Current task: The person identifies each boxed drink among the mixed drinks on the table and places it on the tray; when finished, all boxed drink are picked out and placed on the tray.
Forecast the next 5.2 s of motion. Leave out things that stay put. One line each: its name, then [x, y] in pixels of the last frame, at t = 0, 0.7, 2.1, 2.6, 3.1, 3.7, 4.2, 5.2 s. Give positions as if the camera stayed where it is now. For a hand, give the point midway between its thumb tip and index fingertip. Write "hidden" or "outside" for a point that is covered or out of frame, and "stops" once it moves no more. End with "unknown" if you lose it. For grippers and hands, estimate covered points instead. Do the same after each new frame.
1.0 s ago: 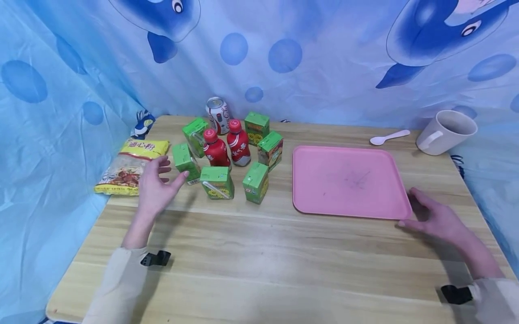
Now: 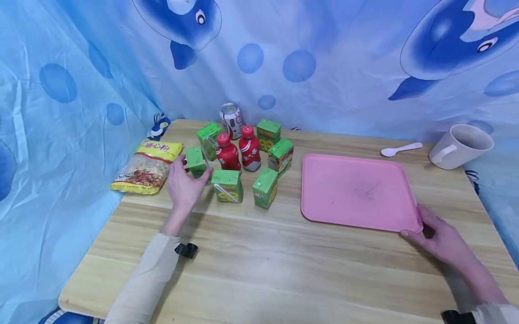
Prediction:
green chrysanthemum tea carton: [197, 163] [197, 162] [190, 164] [185, 153] [186, 137] [202, 122] [232, 116] [308, 132]
left hand: [191, 161] [191, 159] [176, 158] [172, 144] [171, 126] [185, 108] [219, 101] [300, 119]

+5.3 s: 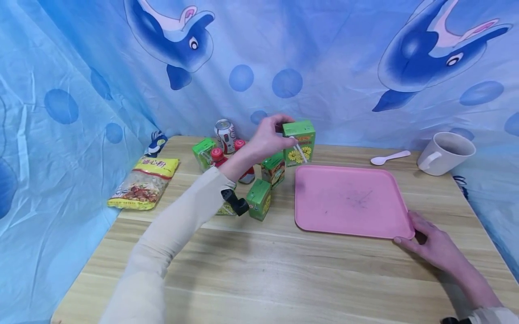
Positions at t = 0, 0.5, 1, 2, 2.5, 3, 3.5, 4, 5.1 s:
green chrysanthemum tea carton: [298, 143] [317, 152] [323, 157] [330, 164] stops
left hand: [294, 132] [314, 142] [321, 151] [327, 157] [328, 158] [328, 152] [302, 151] [215, 177] [210, 196]

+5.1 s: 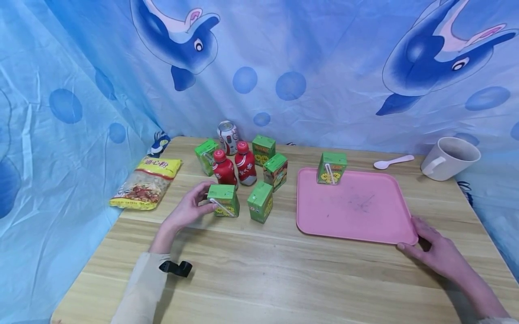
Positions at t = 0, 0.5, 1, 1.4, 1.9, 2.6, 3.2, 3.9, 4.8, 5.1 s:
green chrysanthemum tea carton: [224, 201] [224, 201] [221, 199] [218, 193] [216, 180] [238, 162] [269, 152] [314, 153] [369, 161] [379, 166]
left hand: [211, 197] [211, 197] [207, 195] [202, 189] [198, 176] [221, 154] [255, 143] [301, 143] [359, 152] [371, 157]

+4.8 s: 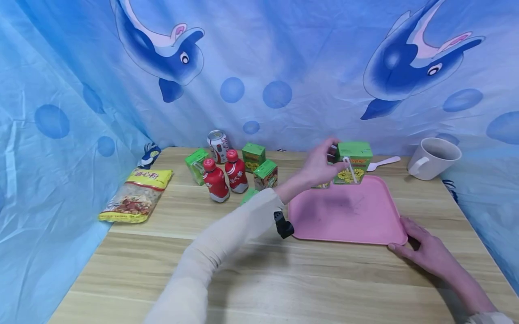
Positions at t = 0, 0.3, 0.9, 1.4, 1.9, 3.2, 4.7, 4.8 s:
green chrysanthemum tea carton: [353, 163] [363, 167] [368, 172] [369, 173] [368, 174] [364, 174] stops
left hand: [343, 154] [356, 158] [360, 163] [360, 165] [357, 167] [385, 186] [176, 155] [175, 156]

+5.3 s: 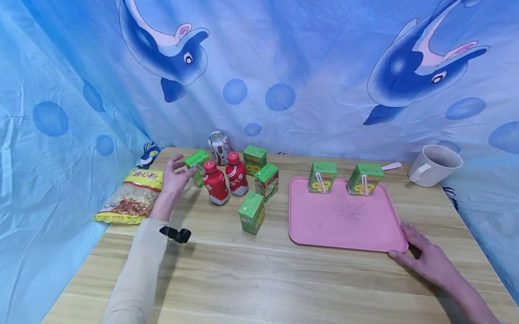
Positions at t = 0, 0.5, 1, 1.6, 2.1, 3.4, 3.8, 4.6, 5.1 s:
bright green grape juice carton: [197, 167] [198, 167] [198, 167] [197, 167] [195, 167] [185, 139] [190, 132] [224, 136] [257, 148]
left hand: [180, 161] [185, 161] [188, 163] [188, 162] [184, 161] [167, 127] [172, 119] [209, 122] [245, 137]

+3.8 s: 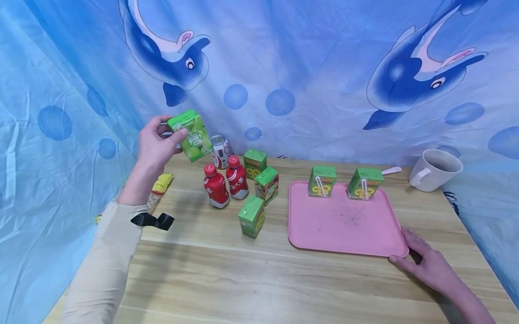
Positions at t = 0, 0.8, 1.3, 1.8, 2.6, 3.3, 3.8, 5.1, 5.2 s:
bright green grape juice carton: [191, 136] [224, 140] [257, 152] [282, 167] [311, 190] [322, 198] stops
left hand: [174, 123] [209, 126] [245, 141] [273, 157] [304, 182] [316, 192] [318, 194] [243, 211] [241, 214]

